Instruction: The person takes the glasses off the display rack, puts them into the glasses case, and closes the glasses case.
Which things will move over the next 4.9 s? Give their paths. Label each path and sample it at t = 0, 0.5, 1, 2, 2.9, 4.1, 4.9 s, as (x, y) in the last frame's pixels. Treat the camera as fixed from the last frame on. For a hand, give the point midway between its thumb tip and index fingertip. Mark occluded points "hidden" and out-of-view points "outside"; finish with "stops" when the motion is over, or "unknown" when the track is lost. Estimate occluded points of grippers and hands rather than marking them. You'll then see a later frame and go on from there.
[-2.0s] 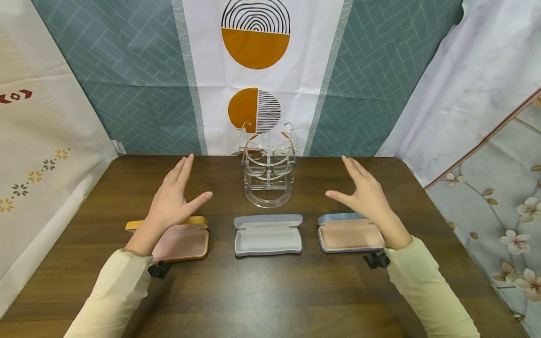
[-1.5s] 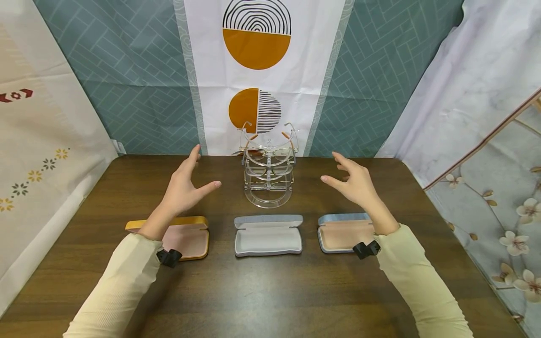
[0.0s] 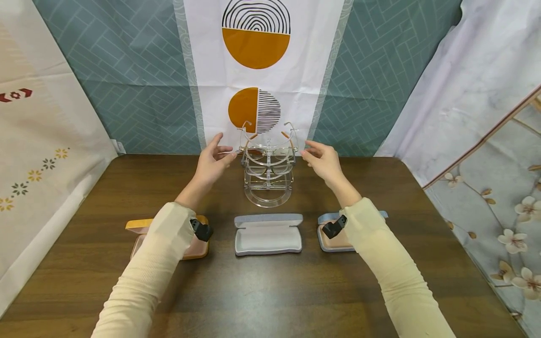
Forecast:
thin gold-framed glasses: (268, 149) (268, 149) (269, 149) (269, 147) (268, 154) (271, 172) (272, 185)
left hand: (227, 142) (232, 140) (238, 142) (238, 142) (234, 149) (233, 165) (233, 178)
right hand: (300, 146) (296, 143) (295, 143) (296, 142) (298, 147) (304, 160) (307, 174)

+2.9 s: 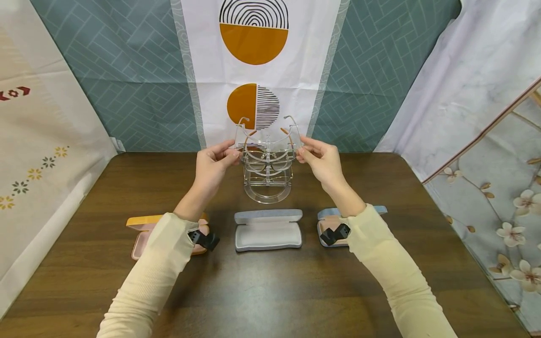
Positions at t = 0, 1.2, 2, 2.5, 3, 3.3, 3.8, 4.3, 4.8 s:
thin gold-framed glasses: (267, 150) (270, 169) (271, 181) (271, 192) (271, 201) (271, 206) (270, 215) (270, 221) (269, 225)
left hand: (233, 146) (232, 162) (232, 175) (232, 185) (233, 194) (233, 200) (232, 209) (231, 214) (232, 219)
right hand: (297, 143) (303, 156) (306, 170) (306, 180) (305, 189) (305, 194) (303, 201) (302, 207) (302, 212)

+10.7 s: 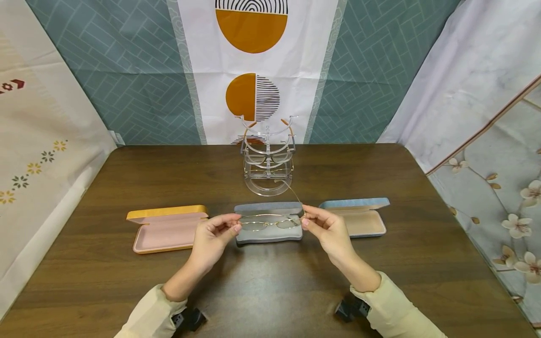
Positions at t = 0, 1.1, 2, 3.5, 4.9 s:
thin gold-framed glasses: (270, 223) (269, 222) (270, 222) (271, 223) (252, 226)
left hand: (238, 224) (237, 223) (238, 223) (246, 230) (227, 233)
right hand: (300, 215) (297, 218) (296, 218) (298, 219) (275, 233)

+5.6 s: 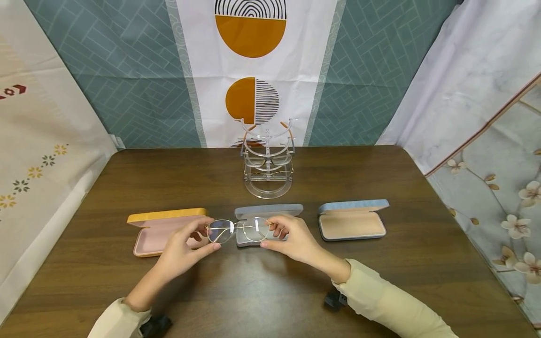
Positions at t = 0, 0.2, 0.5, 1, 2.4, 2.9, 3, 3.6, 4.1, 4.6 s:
thin gold-framed glasses: (238, 228) (234, 228) (228, 227) (218, 225) (196, 227) (188, 230) (186, 231) (179, 233) (172, 232) (171, 231)
left hand: (213, 235) (209, 235) (202, 233) (193, 232) (170, 235) (163, 237) (162, 238) (152, 244) (146, 241) (146, 239)
right hand: (261, 235) (256, 233) (250, 233) (240, 233) (218, 233) (210, 236) (209, 236) (203, 235) (195, 233) (193, 235)

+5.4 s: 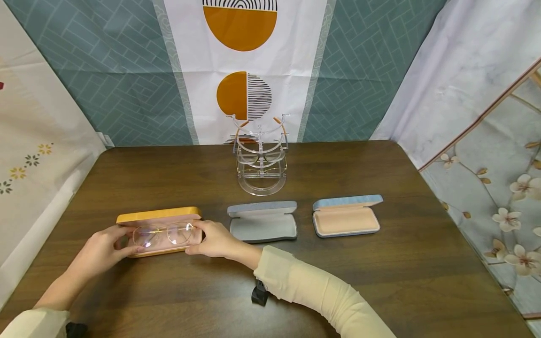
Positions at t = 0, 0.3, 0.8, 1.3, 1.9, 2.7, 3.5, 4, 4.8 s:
left hand: (136, 241) (138, 242) (135, 242) (122, 244) (115, 223) (120, 214) (125, 217) (126, 217) (129, 222)
right hand: (185, 237) (184, 237) (185, 236) (191, 236) (197, 216) (190, 208) (184, 210) stops

